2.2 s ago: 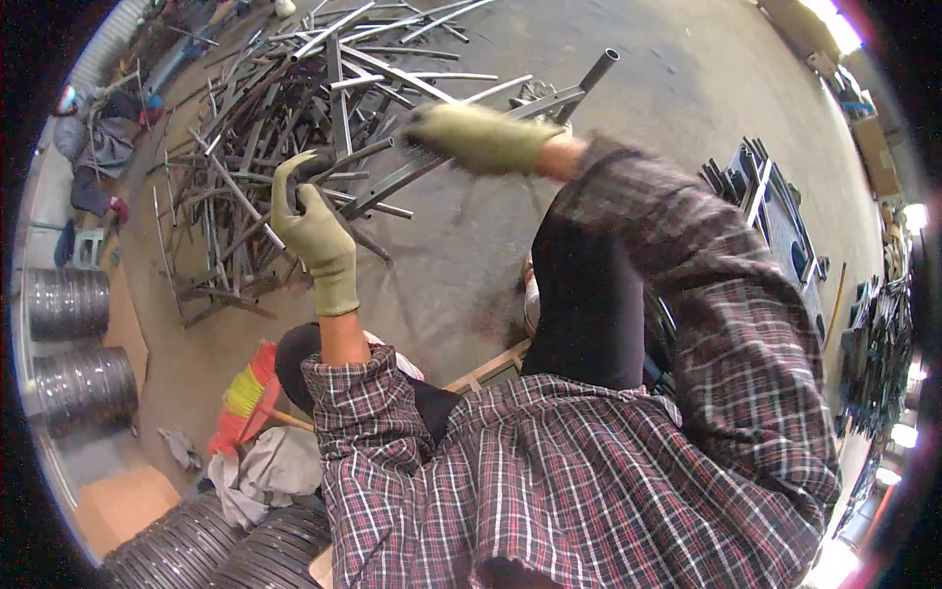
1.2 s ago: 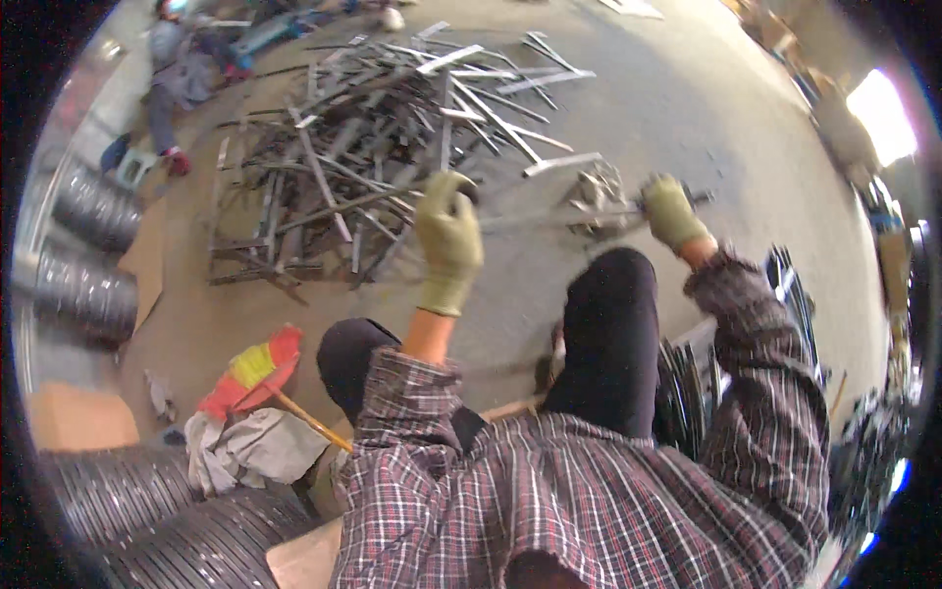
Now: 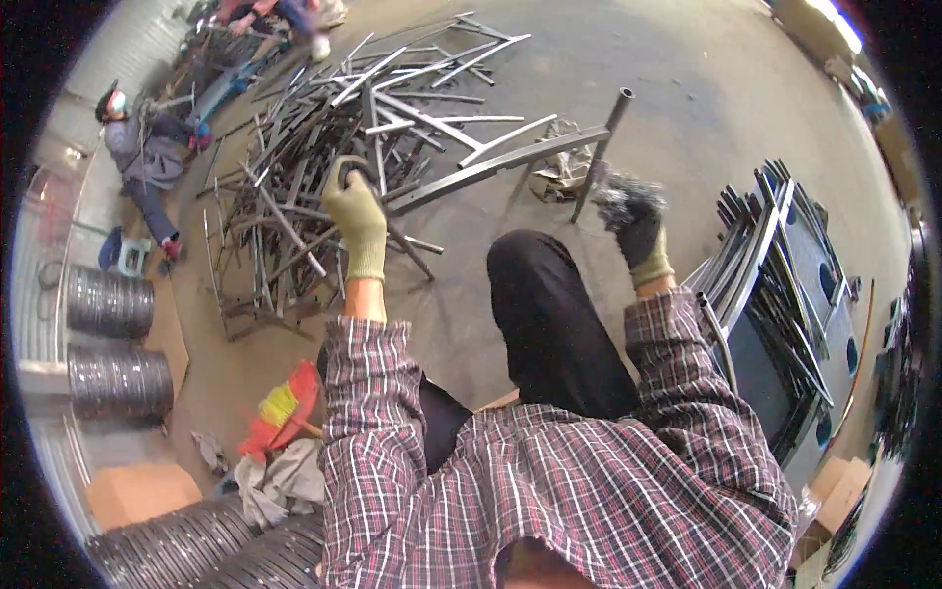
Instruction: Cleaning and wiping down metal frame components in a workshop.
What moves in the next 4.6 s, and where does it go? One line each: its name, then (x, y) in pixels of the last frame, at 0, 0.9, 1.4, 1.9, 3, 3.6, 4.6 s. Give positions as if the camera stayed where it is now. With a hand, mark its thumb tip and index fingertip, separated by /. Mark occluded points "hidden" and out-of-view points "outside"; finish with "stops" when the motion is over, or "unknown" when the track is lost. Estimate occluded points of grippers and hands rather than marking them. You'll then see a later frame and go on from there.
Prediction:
H-shaped metal tube frame: (493, 166) (496, 151) (501, 155) (508, 156) (462, 219) (467, 231) (476, 217)
steel wool scrubber: (626, 200) (534, 169) (508, 209) (463, 216) (546, 192) (483, 228) (402, 282)
left hand: (360, 170)/(371, 162) (409, 190)/(415, 189) (412, 185)/(417, 185) (407, 195)/(415, 194) (330, 287)/(338, 285) (338, 295)/(347, 295) (343, 282)/(356, 279)
right hand: (641, 193)/(620, 181) (544, 147)/(531, 137) (518, 177)/(497, 188) (458, 196)/(442, 194) (545, 176)/(533, 171) (503, 204)/(489, 197) (423, 290)/(402, 278)

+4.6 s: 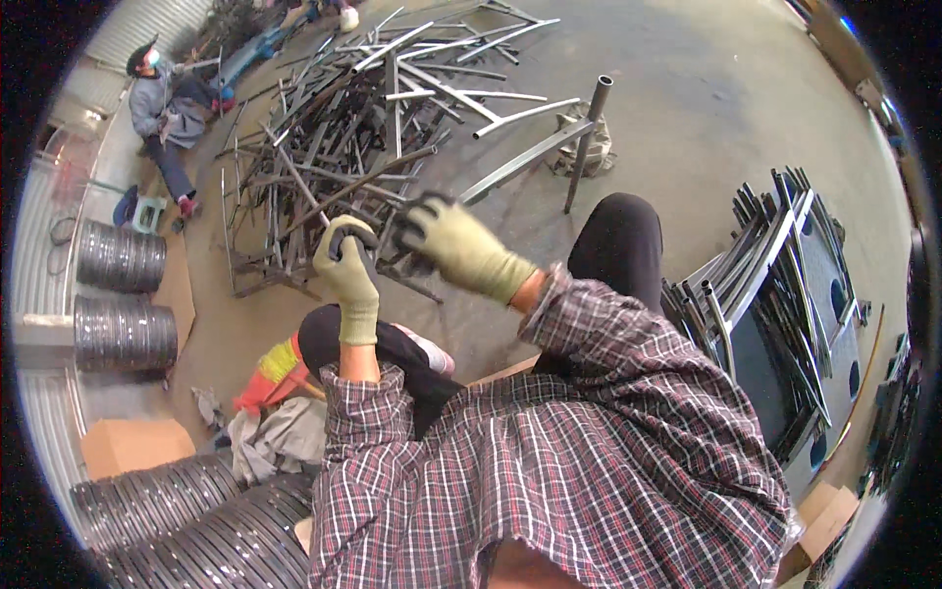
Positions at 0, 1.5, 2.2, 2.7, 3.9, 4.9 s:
H-shaped metal tube frame: (489, 183) (463, 200) (462, 193) (479, 179) (469, 161) (452, 167)
steel wool scrubber: (409, 243) (535, 150) (436, 191) (396, 230) hidden hidden
blue cloth: hidden hidden hidden hidden (611, 339) (399, 226)
left hand: (350, 237)/(363, 234) (342, 236)/(354, 230) (364, 211)/(370, 200) (369, 224)/(375, 205) (317, 224)/(311, 209) (354, 207)/(373, 185)
right hand: (430, 252)/(410, 239) (549, 140)/(538, 133) (452, 208)/(438, 180) (399, 247)/(390, 229) (607, 332)/(613, 324) (414, 270)/(393, 245)

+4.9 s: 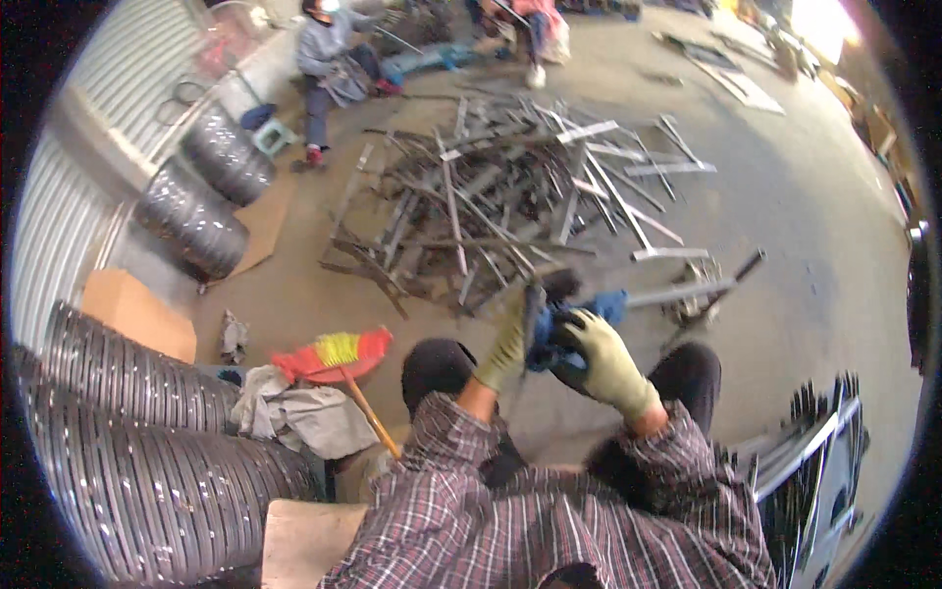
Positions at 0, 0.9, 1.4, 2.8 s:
blue cloth: (571, 324) (595, 305) (555, 321) (557, 312)
left hand: (546, 287)/(560, 273) (546, 253)/(559, 242) (553, 275)/(566, 243) (560, 286)/(564, 250)
right hand: (562, 365)/(559, 337) (618, 303)/(608, 284) (569, 318)/(567, 306) (545, 324)/(550, 307)

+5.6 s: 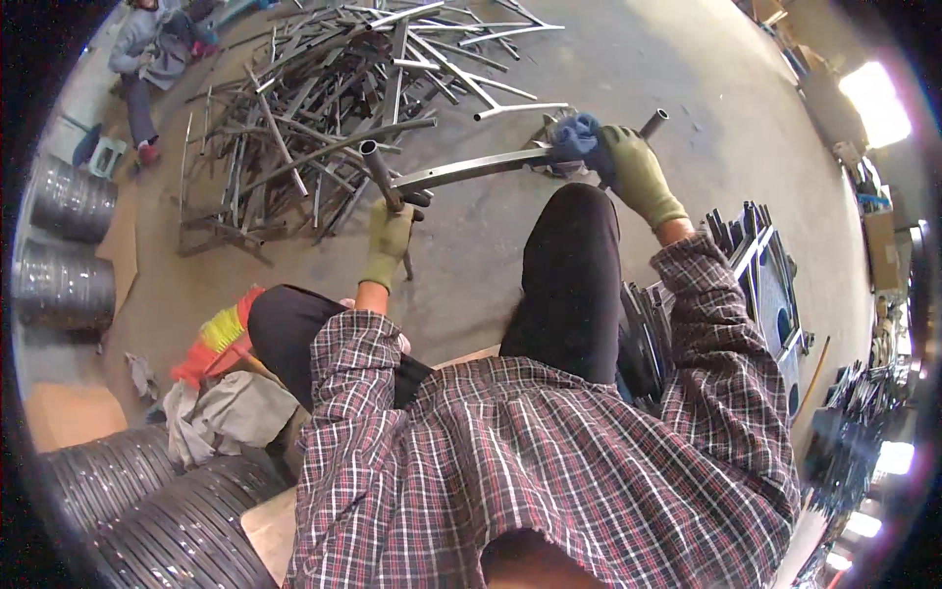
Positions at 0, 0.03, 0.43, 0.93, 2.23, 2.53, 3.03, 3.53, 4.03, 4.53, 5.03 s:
H-shaped metal tube frame: (489, 165) (490, 164) (480, 173) (509, 167) (545, 197) (525, 191) (516, 188) (538, 191) (528, 181) (411, 165) (371, 195)
blue cloth: (577, 140) (577, 137) (524, 167) (563, 157) (666, 146) (656, 145) (637, 144) (601, 208) (598, 186) (530, 94) (412, 89)
left hand: (412, 204)/(424, 196) (413, 204)/(425, 196) (403, 209)/(410, 199) (488, 199)/(495, 152) (541, 202)/(536, 191) (539, 200)/(530, 189) (531, 202)/(517, 185) (533, 204)/(525, 188) (531, 190)/(518, 176) (437, 172)/(420, 155) (402, 175)/(399, 177)
right hand: (602, 158)/(598, 136) (602, 157)/(598, 137) (558, 172)/(544, 145) (592, 173)/(588, 141) (687, 147)/(677, 133) (655, 153)/(654, 141) (632, 164)/(633, 148) (591, 211)/(592, 201) (597, 179)/(597, 174) (535, 89)/(535, 76) (459, 121)/(453, 95)

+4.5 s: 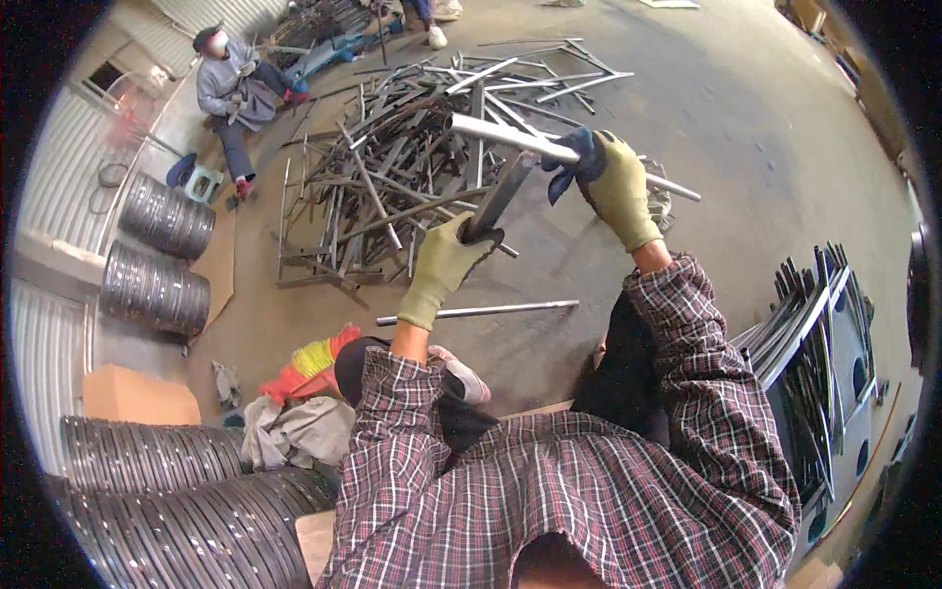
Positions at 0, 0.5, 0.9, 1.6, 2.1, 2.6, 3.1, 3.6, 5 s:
H-shaped metal tube frame: (474, 233) (441, 259) (413, 262) (380, 282) (438, 258) (412, 263) (422, 262) (395, 221) (294, 401)
blue cloth: (575, 159) (469, 164) (577, 168) (630, 155) (461, 184) (651, 172) (661, 162) (656, 107) outside
left hand: (497, 239)/(483, 222) (467, 241)/(466, 242) (432, 249)/(422, 245) (398, 259)/(391, 255) (455, 245)/(451, 241) (427, 246)/(421, 239) (436, 248)/(430, 243) (385, 170)/(393, 161) (233, 347)/(275, 348)
right hand: (580, 154)/(578, 141) (514, 191)/(506, 167) (591, 182)/(589, 177) (661, 170)/(659, 165) (510, 214)/(491, 188) (652, 174)/(646, 162) (660, 157)/(654, 147) (678, 116)/(666, 89) outside

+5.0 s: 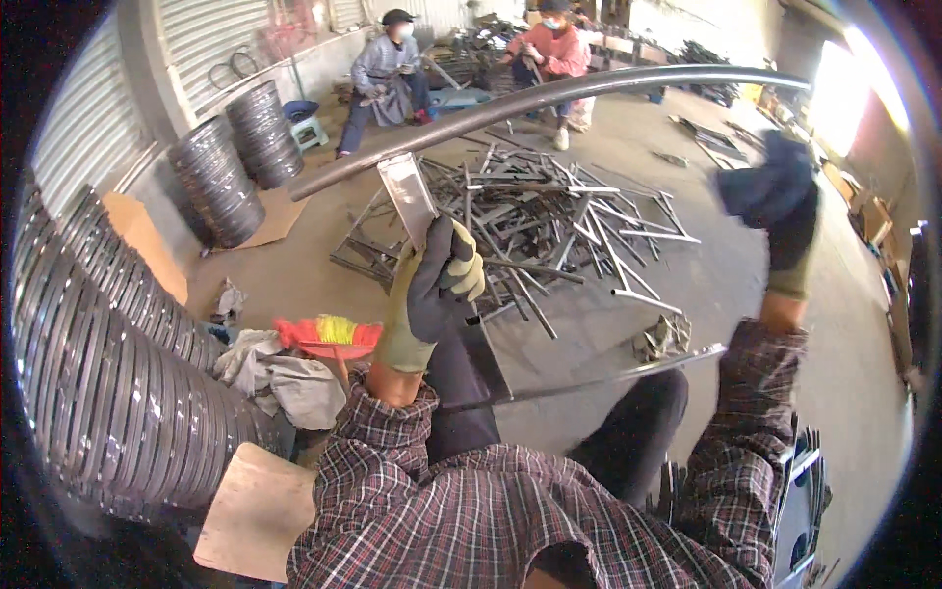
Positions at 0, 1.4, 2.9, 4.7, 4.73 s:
H-shaped metal tube frame: (453, 287) (540, 288) (409, 266) (429, 263) (426, 261)
blue cloth: (765, 184) (518, 379) (724, 339) (759, 369) (743, 355)
left hand: (448, 222)/(473, 246) (545, 220)/(565, 227) (419, 271)/(430, 318) (444, 288)/(463, 329) (451, 286)/(470, 326)
right hand: (806, 183)/(800, 157) (519, 376)/(521, 348) (708, 341)/(712, 327) (783, 368)/(772, 345) (772, 366)/(760, 341)

